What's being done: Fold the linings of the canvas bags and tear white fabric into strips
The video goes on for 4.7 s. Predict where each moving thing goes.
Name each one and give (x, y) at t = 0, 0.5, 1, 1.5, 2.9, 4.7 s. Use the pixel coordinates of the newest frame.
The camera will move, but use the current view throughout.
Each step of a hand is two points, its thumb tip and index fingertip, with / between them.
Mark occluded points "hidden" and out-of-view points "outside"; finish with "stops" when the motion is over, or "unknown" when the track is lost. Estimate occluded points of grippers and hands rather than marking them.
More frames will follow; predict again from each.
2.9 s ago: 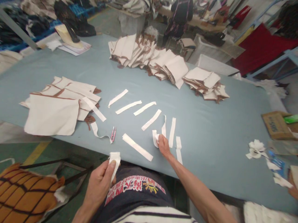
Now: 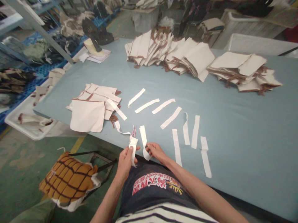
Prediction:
white fabric piece: (133, 149) (132, 150) (135, 143) (139, 137) (134, 141) hidden
white fabric strip: (144, 142) (141, 142) (143, 144) (143, 144) (141, 134) (137, 130)
right hand: (144, 145)/(144, 144) (146, 146)/(145, 146) (148, 145)/(147, 146) (154, 152)/(153, 154) (142, 126)/(143, 124) (130, 139)/(131, 136)

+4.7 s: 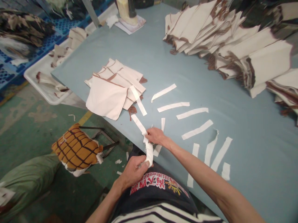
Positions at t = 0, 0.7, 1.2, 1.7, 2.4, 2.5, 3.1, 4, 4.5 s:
white fabric piece: hidden (133, 166) (140, 163) (167, 163) (197, 184) (201, 187) (205, 186) (196, 192) (190, 175)
right hand: (146, 137)/(147, 134) (146, 132)/(147, 130) (164, 143)/(162, 140) (190, 169)/(193, 163) (201, 182)/(195, 183) (204, 182)/(199, 185) (208, 180)/(201, 182) (218, 193)/(217, 204) (211, 176)/(208, 181)

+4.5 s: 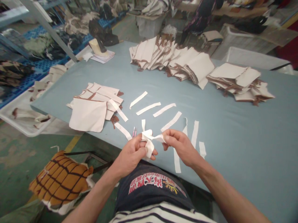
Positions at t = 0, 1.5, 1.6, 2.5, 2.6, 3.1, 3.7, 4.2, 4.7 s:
white fabric piece: (149, 142) (161, 155) (162, 155) (169, 173) (162, 180) (130, 157) (122, 165) (126, 159) (146, 153)
white fabric strip: hidden (174, 128) (178, 126) (203, 97) (205, 95) (190, 111) (152, 120) (153, 138) (156, 141)
left hand: (151, 151)/(153, 145) (152, 166)/(158, 166) (151, 167)/(157, 170) (155, 186)/(155, 200) (153, 188)/(154, 202) (129, 165)/(133, 170) (121, 170)/(126, 171) (129, 162)/(132, 163) (148, 149)/(151, 147)
right hand: (162, 138)/(163, 144) (180, 111)/(175, 121) (183, 105)/(178, 117) unknown

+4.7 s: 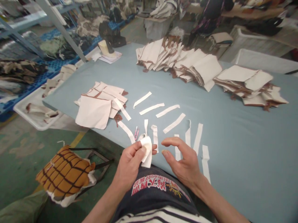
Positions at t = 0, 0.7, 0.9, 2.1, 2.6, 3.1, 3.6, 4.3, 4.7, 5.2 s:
white fabric piece: (147, 151) (150, 145) (150, 146) (163, 160) (170, 168) (135, 161) (133, 157) (137, 152) (142, 152) (138, 144)
white fabric strip: hidden hidden hidden (169, 130) (184, 115) (196, 104) (180, 126) (167, 152) stops
left hand: (149, 147)/(152, 145) (151, 150)/(154, 153) (151, 150)/(152, 157) (153, 168)/(158, 174) (152, 188)/(153, 198) (133, 162)/(137, 166) (132, 159)/(135, 161) (136, 155)/(138, 156) (143, 154)/(145, 154) (136, 145)/(139, 142)
right hand: (165, 149)/(164, 145) (157, 154)/(154, 152) (157, 154)/(152, 154) (174, 117)/(172, 124) (187, 88)/(185, 90) (200, 91)/(198, 103) (184, 115)/(182, 123) (169, 146)/(166, 149) (182, 147)/(170, 151) (156, 150)/(156, 147)

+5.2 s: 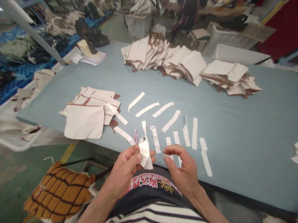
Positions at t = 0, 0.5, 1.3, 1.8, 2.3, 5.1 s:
white fabric piece: (145, 154) (103, 149) (88, 151) (108, 155) (116, 168) hidden
white fabric strip: hidden hidden hidden (152, 119) (173, 118) (225, 168)
left hand: (145, 155)/(146, 150) (102, 149)/(113, 147) (89, 148)/(92, 154) (99, 163)/(99, 172) (101, 180)/(97, 189) unknown
right hand: (164, 155)/(164, 152) (109, 151)/(99, 151) (99, 132)/(100, 139) (155, 94)/(152, 100) (179, 94)/(179, 96) (256, 169)/(254, 166)

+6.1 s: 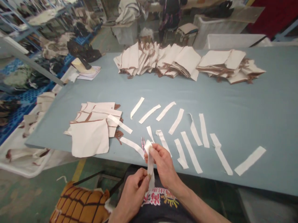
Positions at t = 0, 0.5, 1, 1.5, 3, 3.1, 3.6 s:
white fabric piece: (150, 162) (124, 151) (98, 150) (93, 152) (99, 143) (100, 143) (103, 145)
left hand: (149, 175)/(149, 185) (124, 170)/(120, 177) (99, 168)/(97, 175) (95, 168)/(93, 176) (97, 143)/(99, 148) (95, 142)/(99, 146) (98, 126)/(98, 121)
right hand: (149, 146)/(147, 152) (115, 144)/(120, 150) (85, 142)/(92, 150) (75, 145)/(84, 149) (98, 140)/(101, 147) (98, 140)/(102, 149) (100, 140)/(104, 149)

